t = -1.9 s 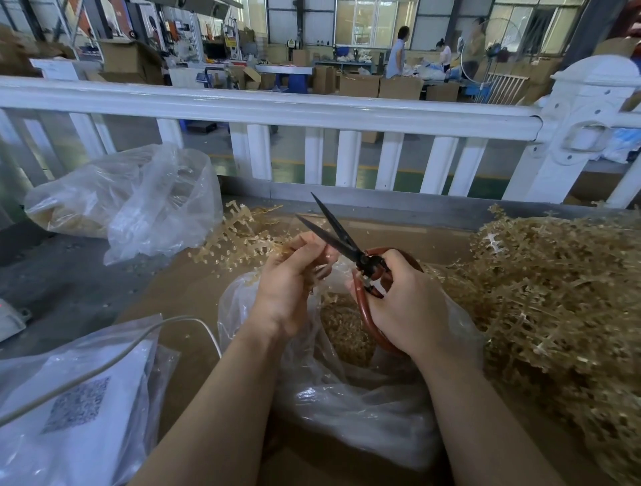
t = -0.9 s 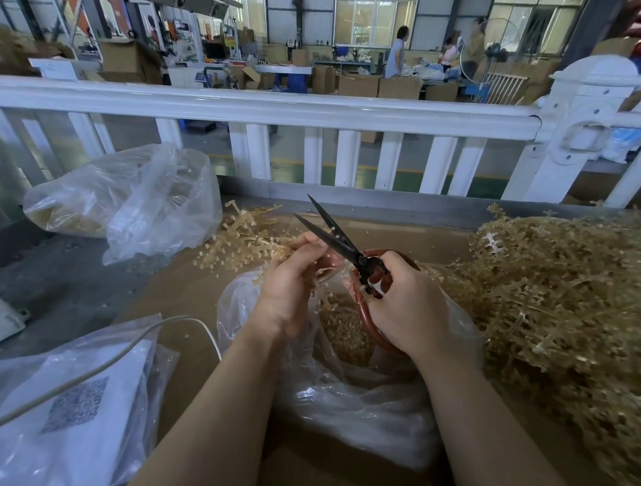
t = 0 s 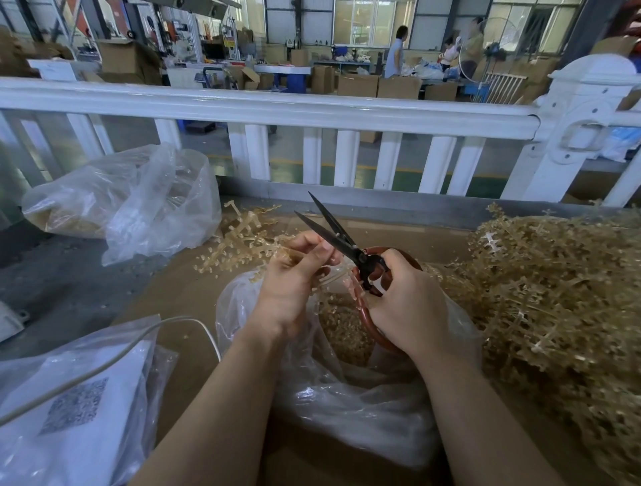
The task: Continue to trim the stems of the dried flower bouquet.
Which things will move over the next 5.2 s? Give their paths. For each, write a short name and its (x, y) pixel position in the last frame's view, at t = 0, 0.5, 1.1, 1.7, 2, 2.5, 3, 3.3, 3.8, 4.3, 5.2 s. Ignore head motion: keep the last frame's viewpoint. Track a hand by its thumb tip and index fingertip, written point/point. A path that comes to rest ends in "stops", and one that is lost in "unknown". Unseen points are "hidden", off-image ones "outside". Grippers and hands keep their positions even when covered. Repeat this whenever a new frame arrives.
red-handled scissors: (363, 261) (364, 262) (378, 254) (400, 242) (396, 241) (392, 242) (384, 245) (381, 247) (356, 265) stops
golden dried flower sprig: (252, 246) (250, 246) (251, 249) (321, 249) (329, 244) (326, 236) (321, 231) (310, 228) (299, 224) (295, 227) (292, 226)
left hand: (330, 249)/(329, 252) (329, 246)/(326, 249) (325, 243)/(326, 240) (354, 279)/(349, 266) (346, 253)/(342, 254) (345, 261)/(335, 239) (344, 263)/(334, 232) (339, 266)/(327, 237) (332, 259)/(324, 244) (324, 255)/(314, 242) (324, 253)/(317, 236)
right hand: (345, 279)/(368, 270) (345, 279)/(368, 271) (353, 265)/(357, 279) (373, 257)/(374, 260) (370, 256)/(370, 261) (364, 253)/(367, 266) (357, 258)/(365, 265) (355, 261)/(365, 267) (336, 282)/(354, 272) (336, 286)/(361, 272) (336, 286)/(360, 279)

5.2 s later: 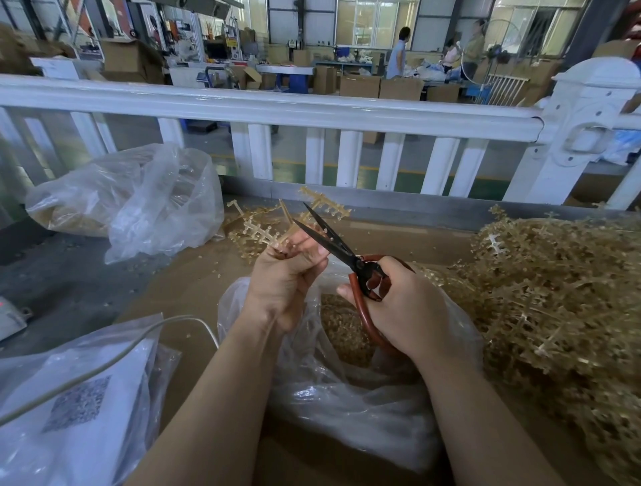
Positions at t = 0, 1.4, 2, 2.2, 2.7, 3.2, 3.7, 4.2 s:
red-handled scissors: (361, 267) (363, 265) (362, 265) (362, 265) (363, 264) (363, 264) (366, 260) (374, 255)
golden dried flower sprig: (295, 225) (298, 224) (298, 224) (298, 224) (301, 227) (302, 227) (325, 244) (332, 241)
left hand: (327, 253)/(320, 236) (324, 244)/(324, 237) (323, 246)/(323, 238) (326, 246)/(324, 241) (332, 248)/(328, 249) (331, 249)/(327, 247) (349, 268)/(345, 259) (348, 259)/(349, 257)
right hand: (339, 287)/(362, 280) (342, 280)/(366, 276) (340, 282)/(365, 280) (341, 281)/(367, 280) (344, 281)/(366, 274) (343, 280)/(366, 276) (351, 274)/(359, 282) (353, 272)/(358, 275)

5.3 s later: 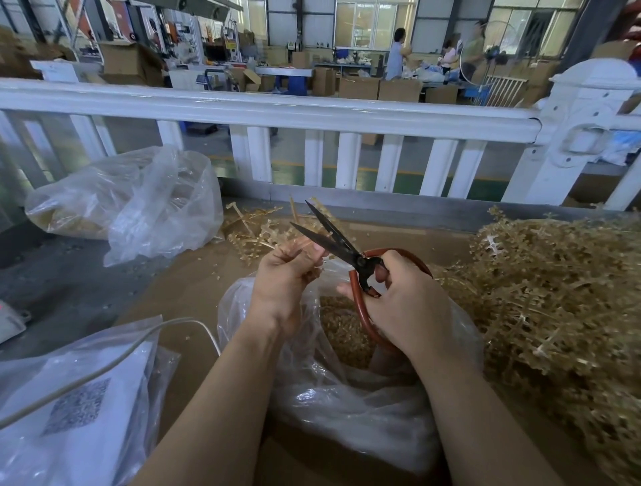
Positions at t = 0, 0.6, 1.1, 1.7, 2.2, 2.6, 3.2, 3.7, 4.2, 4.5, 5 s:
red-handled scissors: (362, 264) (362, 264) (363, 266) (377, 256) (370, 254) (360, 261) stops
golden dried flower sprig: (298, 230) (297, 231) (298, 231) (322, 241) (324, 241) (301, 228) (277, 225) (276, 225) (275, 225) (277, 223) (283, 219)
left hand: (324, 246)/(327, 253) (324, 247)/(322, 248) (329, 249)/(329, 253) (345, 266)/(342, 259) (340, 252)/(342, 258) (329, 244)/(328, 247) (322, 249)/(320, 251) (320, 247)/(319, 247) stops
right hand: (340, 284)/(373, 278) (341, 283)/(372, 282) (340, 283)/(369, 283) (352, 265)/(360, 274) (350, 273)/(357, 276) (333, 282)/(360, 267) (337, 283)/(374, 276) (339, 282)/(373, 283) stops

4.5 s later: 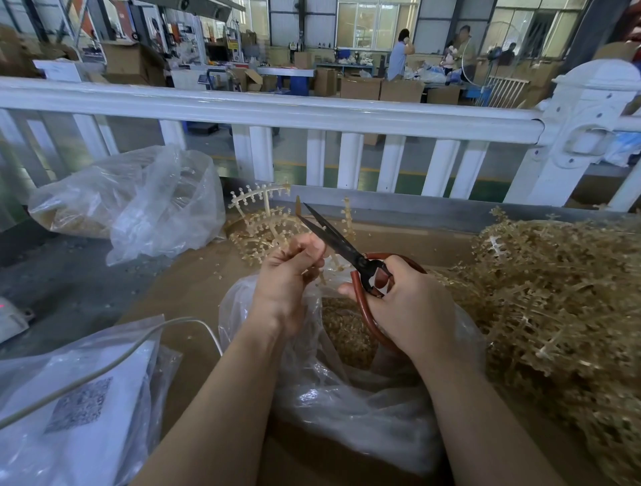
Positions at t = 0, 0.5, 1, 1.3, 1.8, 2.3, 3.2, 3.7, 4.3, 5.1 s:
red-handled scissors: (364, 266) (365, 265) (362, 265) (362, 267) (361, 268) (361, 269) (363, 267) (377, 258) (369, 258) (401, 245)
golden dried flower sprig: (280, 222) (286, 219) (280, 219) (277, 218) (281, 214) (281, 215) (283, 221) (272, 231) (325, 237) (353, 246)
left hand: (325, 247)/(320, 247) (327, 247)/(318, 245) (316, 240)/(311, 238) (315, 245)/(316, 246) (313, 247)/(311, 247) (314, 245)/(311, 246) (313, 242)/(319, 245) (321, 244)/(326, 243) (354, 261)/(362, 263) (354, 263)/(337, 251)
right hand: (343, 281)/(373, 280) (344, 282)/(374, 282) (341, 283)/(372, 279) (342, 283)/(372, 281) (341, 284)/(375, 289) (339, 286)/(375, 289) (344, 287)/(370, 285) (357, 272)/(377, 283) (350, 277)/(358, 280) (376, 257)/(377, 269)

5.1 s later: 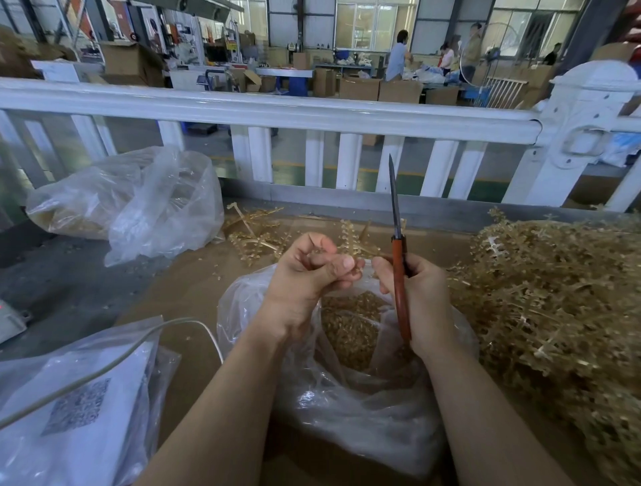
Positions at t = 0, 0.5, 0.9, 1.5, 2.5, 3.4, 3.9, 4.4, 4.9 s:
red-handled scissors: (399, 246) (378, 254) (376, 260) (378, 259) (383, 255) (380, 259) (371, 261) (363, 266) (363, 267)
golden dried flower sprig: (351, 246) (326, 233) (337, 249) (281, 221) (335, 249) (290, 212) (309, 230) (328, 232) (328, 233)
left hand: (352, 264)/(335, 251) (331, 245)/(311, 235) (340, 261)/(331, 253) (273, 221)/(262, 226) (343, 273)/(338, 268) (267, 219)/(256, 208) (318, 243)/(314, 228) (324, 249)/(310, 222) (320, 243)/(305, 221)
right hand: (374, 257)/(375, 269) (352, 270)/(367, 266) (352, 267)/(371, 266) (357, 265)/(373, 262) (365, 261)/(371, 256) (367, 264)/(374, 267) (347, 275)/(366, 268) (342, 284)/(372, 274) (339, 287)/(369, 272)

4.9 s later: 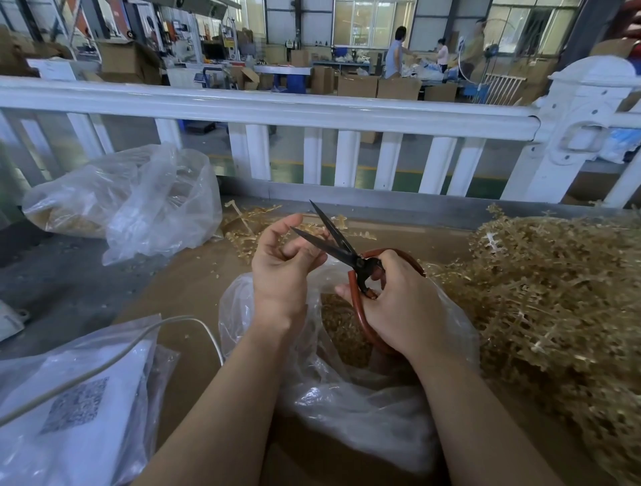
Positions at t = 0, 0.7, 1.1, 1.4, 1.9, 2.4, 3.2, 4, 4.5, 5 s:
red-handled scissors: (361, 265) (362, 264) (359, 265) (360, 265) (359, 265) (359, 265) (359, 266) (357, 267) (357, 265) (370, 255)
left hand: (317, 241)/(302, 219) (320, 239)/(302, 216) (319, 238)/(300, 217) (317, 239)/(299, 217) (313, 242)/(299, 216) (319, 241)/(303, 217) (316, 244)/(293, 210) (315, 243)/(290, 208) (315, 244)/(290, 208) (346, 265)/(313, 244)
right hand: (336, 285)/(367, 270) (340, 283)/(367, 273) (340, 281)/(366, 277) (340, 283)/(367, 281) (339, 279)/(369, 278) (338, 280)/(370, 278) (340, 278)/(370, 280) (334, 286)/(368, 286) (335, 285)/(368, 289) (351, 268)/(358, 277)

